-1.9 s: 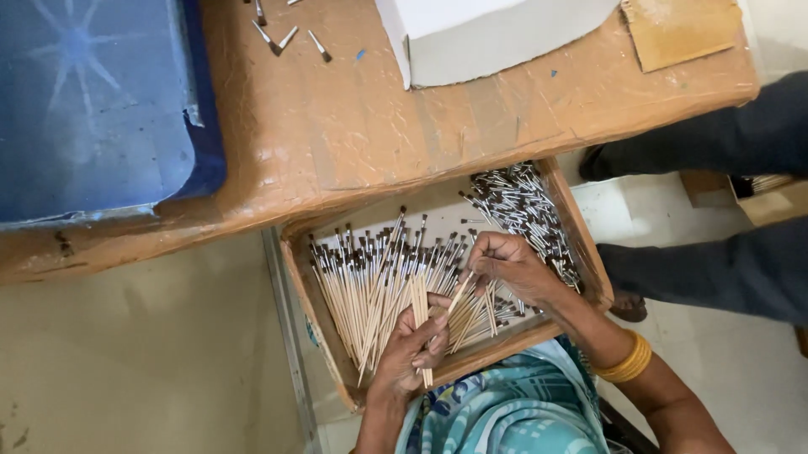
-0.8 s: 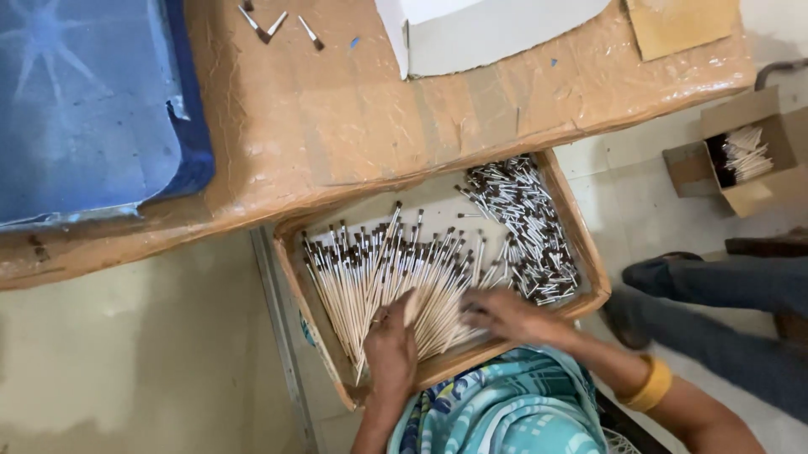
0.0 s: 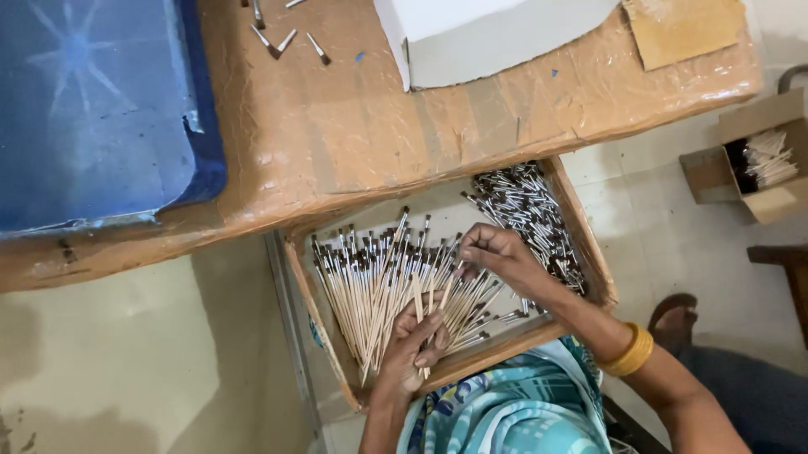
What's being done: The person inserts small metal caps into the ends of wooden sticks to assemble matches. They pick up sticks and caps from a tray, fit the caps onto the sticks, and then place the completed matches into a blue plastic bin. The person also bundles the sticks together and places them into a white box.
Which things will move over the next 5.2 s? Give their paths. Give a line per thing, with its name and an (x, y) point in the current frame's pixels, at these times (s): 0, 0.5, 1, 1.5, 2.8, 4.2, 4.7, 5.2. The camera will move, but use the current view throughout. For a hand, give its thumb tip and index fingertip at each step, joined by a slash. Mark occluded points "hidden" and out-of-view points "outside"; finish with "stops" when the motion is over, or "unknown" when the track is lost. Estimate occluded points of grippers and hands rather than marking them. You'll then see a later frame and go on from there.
small bunch of wooden sticks: (420, 318) (431, 308) (483, 302) (429, 309) (434, 304) (437, 306) (428, 315) (450, 303)
left hand: (436, 314)/(442, 296) (448, 313)/(451, 294) (471, 317)/(480, 294) (439, 319)/(444, 305) (436, 315)/(438, 302) (437, 316)/(441, 302) (427, 322)/(427, 302) (445, 319)/(451, 305)
right hand: (464, 253)/(463, 255) (465, 260)/(465, 267) (521, 272)/(509, 257) (496, 219)/(498, 214) (455, 251)/(459, 253) (470, 256)/(477, 264) (480, 225)/(475, 217) (469, 264)/(462, 268)

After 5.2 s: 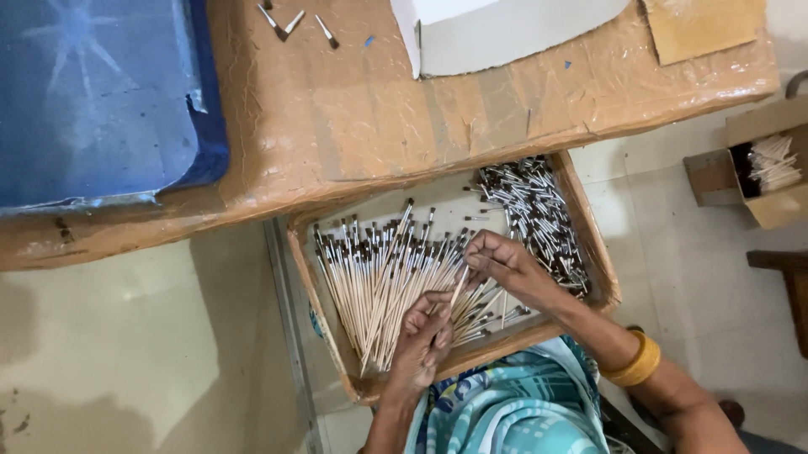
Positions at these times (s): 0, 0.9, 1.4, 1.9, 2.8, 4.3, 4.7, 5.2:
bundle of capped sticks with dark tips: (391, 281) (410, 285) (408, 290) (421, 284) (423, 279) (420, 256) (420, 232) outside
left hand: (448, 313)/(454, 299) (393, 317)/(352, 291) (392, 298)/(339, 277) (426, 291)/(354, 255) (442, 306)/(412, 276) (428, 266)/(396, 221) (428, 263)/(407, 228) outside
right hand: (474, 258)/(467, 262) (523, 274)/(504, 262) (464, 341)/(455, 326) (474, 374)/(469, 329) (420, 293)/(414, 287) (428, 281)/(415, 216) (432, 240)/(420, 231) (58, 125)/outside

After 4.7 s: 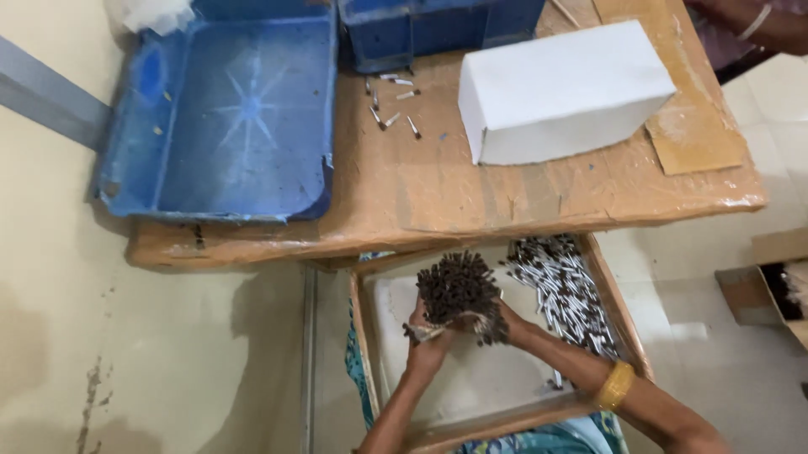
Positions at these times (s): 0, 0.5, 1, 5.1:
bundle of capped sticks with dark tips: (456, 296) (210, 122) (239, 159) (266, 144)
left hand: (464, 317)/(449, 285) (240, 129)/(229, 111) (254, 155)/(235, 157) (408, 296)/(392, 276)
right hand: (465, 307)/(454, 300) (267, 169)/(235, 86) (256, 162)/(271, 148) outside

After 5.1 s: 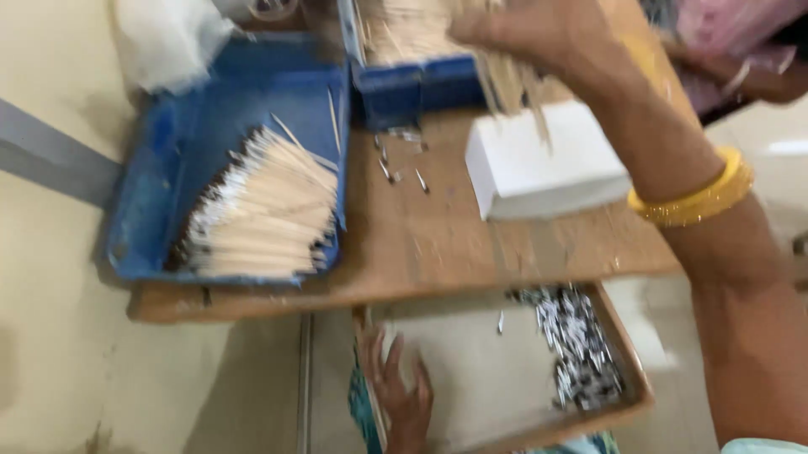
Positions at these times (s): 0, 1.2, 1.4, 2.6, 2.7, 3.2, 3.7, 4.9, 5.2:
large bundle of plain wooden sticks: (508, 69) (465, 334) (465, 336) (444, 340) (435, 336) (460, 374) outside (485, 386) (480, 380)
left hand: (415, 357)/(398, 339) (504, 342)/(449, 313) (505, 347)/(463, 314) (475, 340)/(448, 316) (468, 338)/(452, 326) (478, 382)/(478, 346) outside/(540, 452) (505, 393)/(501, 362) (500, 385)/(493, 361)
right hand: (479, 39)/(459, 33) (447, 346)/(455, 313) (448, 349)/(454, 314) (444, 355)/(446, 322) (440, 345)/(442, 316) (479, 412)/(458, 405) (502, 418)/(489, 418) (511, 364)/(509, 341) (524, 426)/(497, 414)

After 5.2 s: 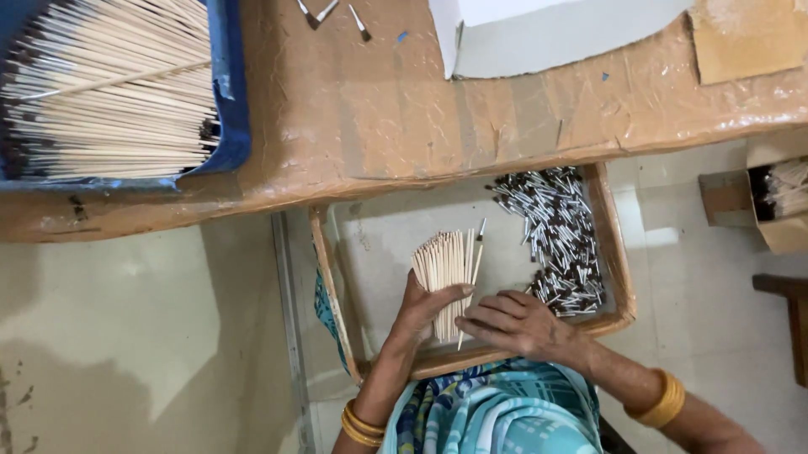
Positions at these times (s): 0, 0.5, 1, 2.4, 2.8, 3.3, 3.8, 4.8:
small bunch of plain wooden sticks: (471, 294) (472, 300) (498, 265) (498, 262) (500, 265) (495, 324) (498, 272) (499, 323)
left hand: (466, 289)/(460, 263) (458, 288)/(452, 261) (470, 291)/(464, 263) (472, 291)/(465, 261) (460, 294)/(449, 265) (455, 291)/(442, 262) (461, 298)/(449, 269) (452, 295)/(443, 268)
right hand: (489, 328)/(460, 319) (479, 324)/(468, 317) (472, 276)/(470, 276) (473, 275)/(471, 266) (500, 251)/(484, 249) (479, 321)/(456, 308) (476, 278)/(470, 275) (477, 317)/(459, 308)

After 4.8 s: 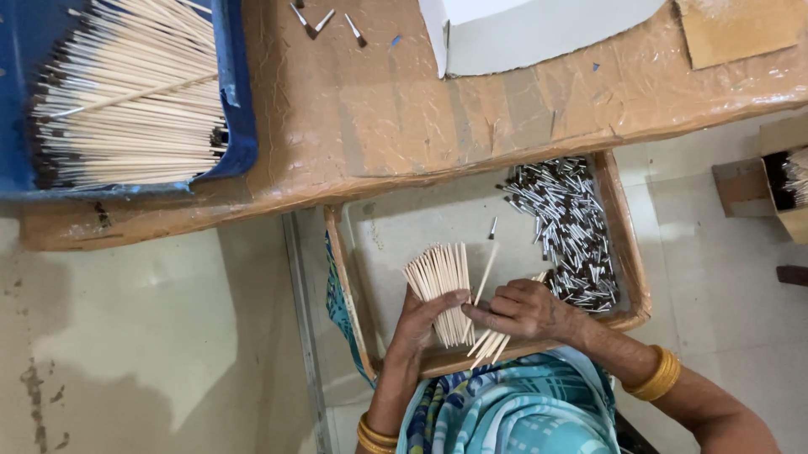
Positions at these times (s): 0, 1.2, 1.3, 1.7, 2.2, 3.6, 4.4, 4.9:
large bundle of plain wooden sticks: (444, 293) (446, 294) (445, 295) (447, 296) (445, 299) (452, 298) (455, 303) (454, 311)
small bunch of plain wooden sticks: (506, 323) (501, 326) (505, 328) (506, 328) (506, 328) (504, 333) (504, 285) (523, 268)
left hand: (459, 295)/(450, 270) (465, 295)/(457, 274) (463, 296)/(457, 278) (462, 297)/(454, 275) (463, 300)/(451, 272) (469, 298)/(457, 275) (479, 303)/(470, 273) (475, 308)/(470, 288)
right hand: (485, 317)/(466, 308) (489, 321)/(466, 308) (484, 325)/(465, 311) (484, 323)/(467, 312) (482, 317)/(468, 311) (491, 334)/(470, 313) (477, 290)/(476, 278) (514, 258)/(502, 278)

